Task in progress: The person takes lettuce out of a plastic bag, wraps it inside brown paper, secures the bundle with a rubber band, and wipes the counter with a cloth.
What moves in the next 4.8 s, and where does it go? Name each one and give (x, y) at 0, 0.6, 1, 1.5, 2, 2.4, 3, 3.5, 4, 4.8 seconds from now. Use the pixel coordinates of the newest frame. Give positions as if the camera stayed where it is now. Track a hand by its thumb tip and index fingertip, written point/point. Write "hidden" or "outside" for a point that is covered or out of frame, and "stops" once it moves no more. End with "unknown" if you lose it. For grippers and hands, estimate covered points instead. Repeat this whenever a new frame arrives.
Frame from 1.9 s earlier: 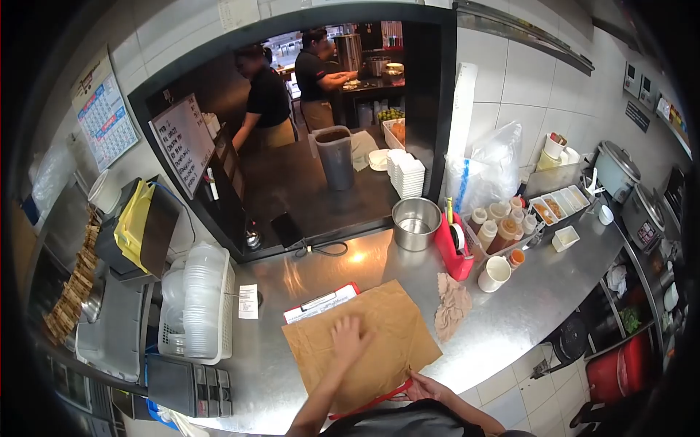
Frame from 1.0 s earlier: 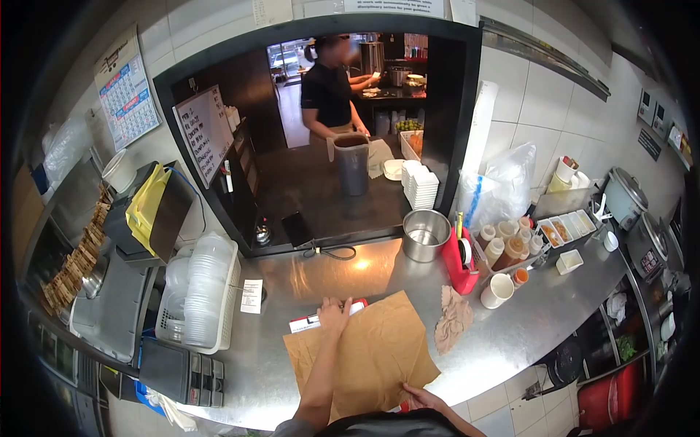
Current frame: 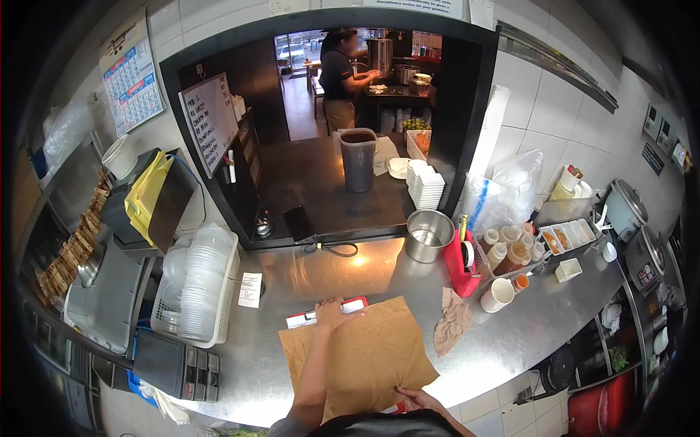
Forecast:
brown paper sheet: (359, 359) (478, 351) (565, 419) (588, 386) (561, 349) (554, 372) (580, 372) (564, 411) outside (315, 362)
red clipboard with forms: (346, 361) (470, 360) (555, 419) (565, 393) (594, 338) (600, 310) hidden hidden hidden hidden
left hand: (363, 315)/(343, 303) (491, 277)/(459, 275) (583, 381)/(584, 365) (606, 357)/(605, 351) (560, 289)/(556, 288) (548, 329)/(545, 330) (570, 358)/(568, 358) (558, 435)/outside outside unknown
right hand: (407, 385)/(390, 396) (513, 403)/(504, 385) outside (573, 427)/(567, 422) (597, 363)/(592, 361) (603, 303)/(599, 302) (573, 309)/(567, 313) (561, 360)/(552, 368) outside (360, 331)/(358, 310)

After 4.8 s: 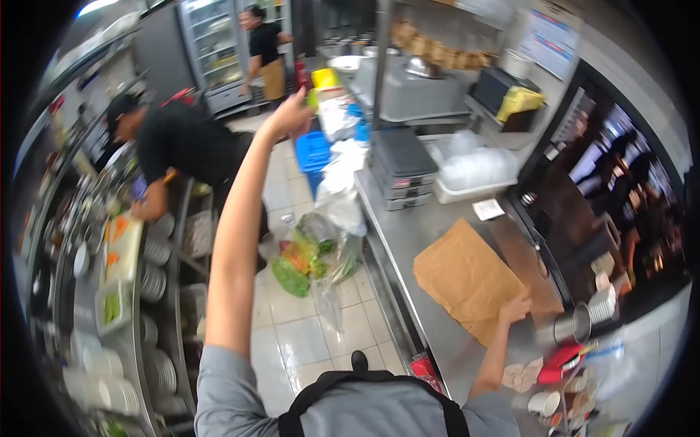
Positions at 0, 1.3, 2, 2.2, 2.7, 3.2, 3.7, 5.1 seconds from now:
brown paper sheet: (470, 280) (487, 317) stops
plastic bag of green lettuce: (290, 276) (290, 275) (302, 280) (296, 273) (300, 257) (315, 208) (452, 234) (440, 251)
left hand: (311, 110)/(306, 93) (305, 264)/(302, 265) (310, 243)/(308, 242) (304, 239)/(302, 237) unknown
right hand: (511, 302)/(530, 291) (421, 239)/(437, 235) (419, 238)/(436, 239) (425, 242)/(441, 239) unknown

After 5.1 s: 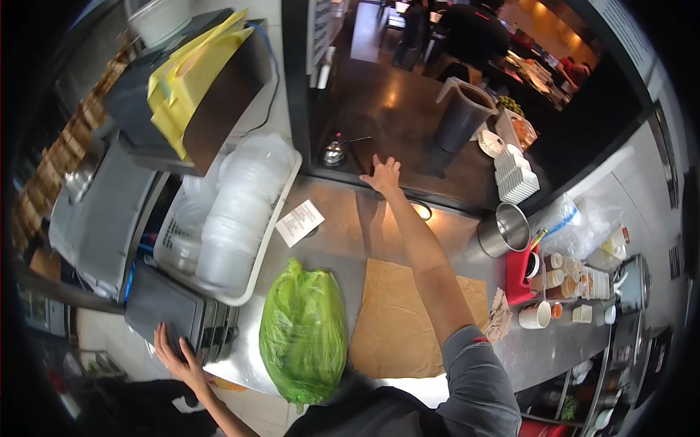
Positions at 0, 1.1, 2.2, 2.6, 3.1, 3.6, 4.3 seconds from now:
left hand: (178, 341)/(162, 328) (179, 343)/(160, 333) (174, 350)/(175, 341) (174, 349)/(175, 338) (173, 344)/(173, 335) (173, 343)/(175, 335) (173, 352)/(175, 343)
right hand: (361, 180)/(376, 157) (365, 161)/(397, 151) (362, 161)/(394, 155) (365, 160)/(393, 150) (372, 133)/(379, 124) (390, 136)/(389, 138) (393, 153)/(386, 154)

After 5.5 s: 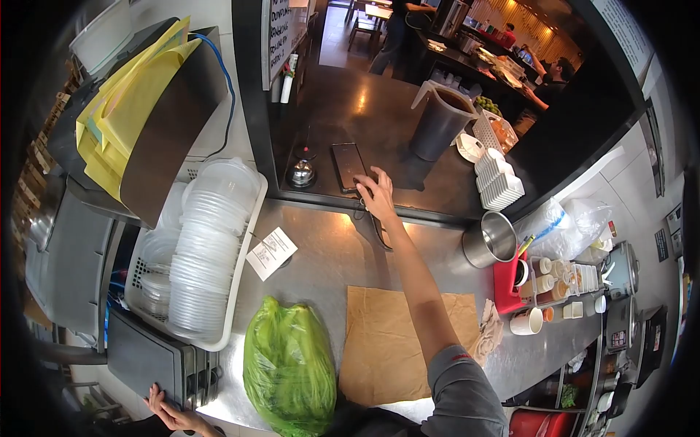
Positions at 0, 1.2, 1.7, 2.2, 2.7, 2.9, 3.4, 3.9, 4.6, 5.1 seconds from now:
right hand: (359, 187)/(360, 178) (350, 206)/(360, 183) (351, 201)/(368, 184) (351, 202)/(367, 186) (348, 193)/(364, 168) (349, 193)/(364, 170) (347, 195)/(363, 166) (346, 197)/(371, 161) (352, 194)/(364, 174) (353, 195)/(364, 177)

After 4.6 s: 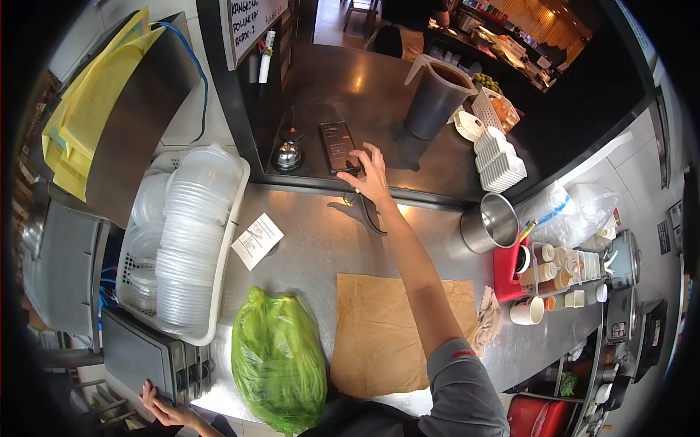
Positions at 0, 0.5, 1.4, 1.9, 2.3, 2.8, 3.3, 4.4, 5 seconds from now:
black smartphone with lanyard: (339, 146) (339, 146) (339, 146) (339, 146) (339, 146) (339, 146) (339, 146) (336, 168) (337, 168)
left hand: (152, 400)/(153, 390) (153, 400)/(153, 390) (153, 400)/(152, 390) (154, 400)/(153, 390) (153, 400)/(153, 390) (153, 399)/(152, 390) (153, 399)/(152, 389) (321, 165)/(339, 170) (320, 165)/(337, 174)

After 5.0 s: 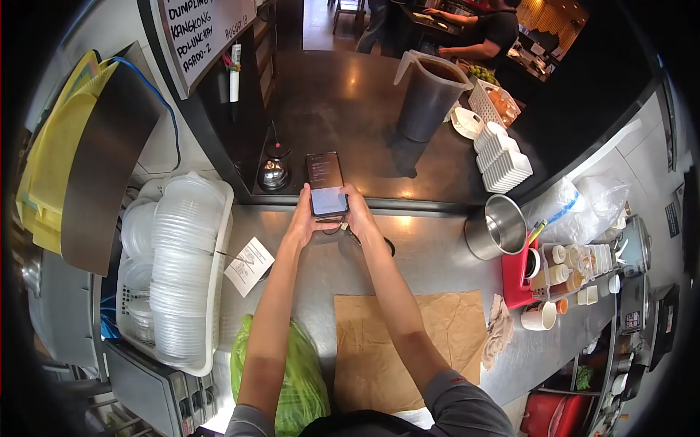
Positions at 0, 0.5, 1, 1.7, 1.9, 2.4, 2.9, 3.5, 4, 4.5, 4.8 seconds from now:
left hand: (306, 183)/(326, 189) (315, 192)/(318, 188) (312, 196)/(317, 186) (315, 203)/(317, 186) stops
right hand: (342, 188)/(334, 188) (338, 196)/(334, 188) (345, 202)/(337, 182) (342, 196)/(335, 183) (335, 196)/(334, 182) (334, 208)/(335, 184) (336, 209)/(336, 183) (332, 204)/(335, 183) (335, 207)/(334, 184) (340, 200)/(336, 184) (344, 202)/(336, 182)

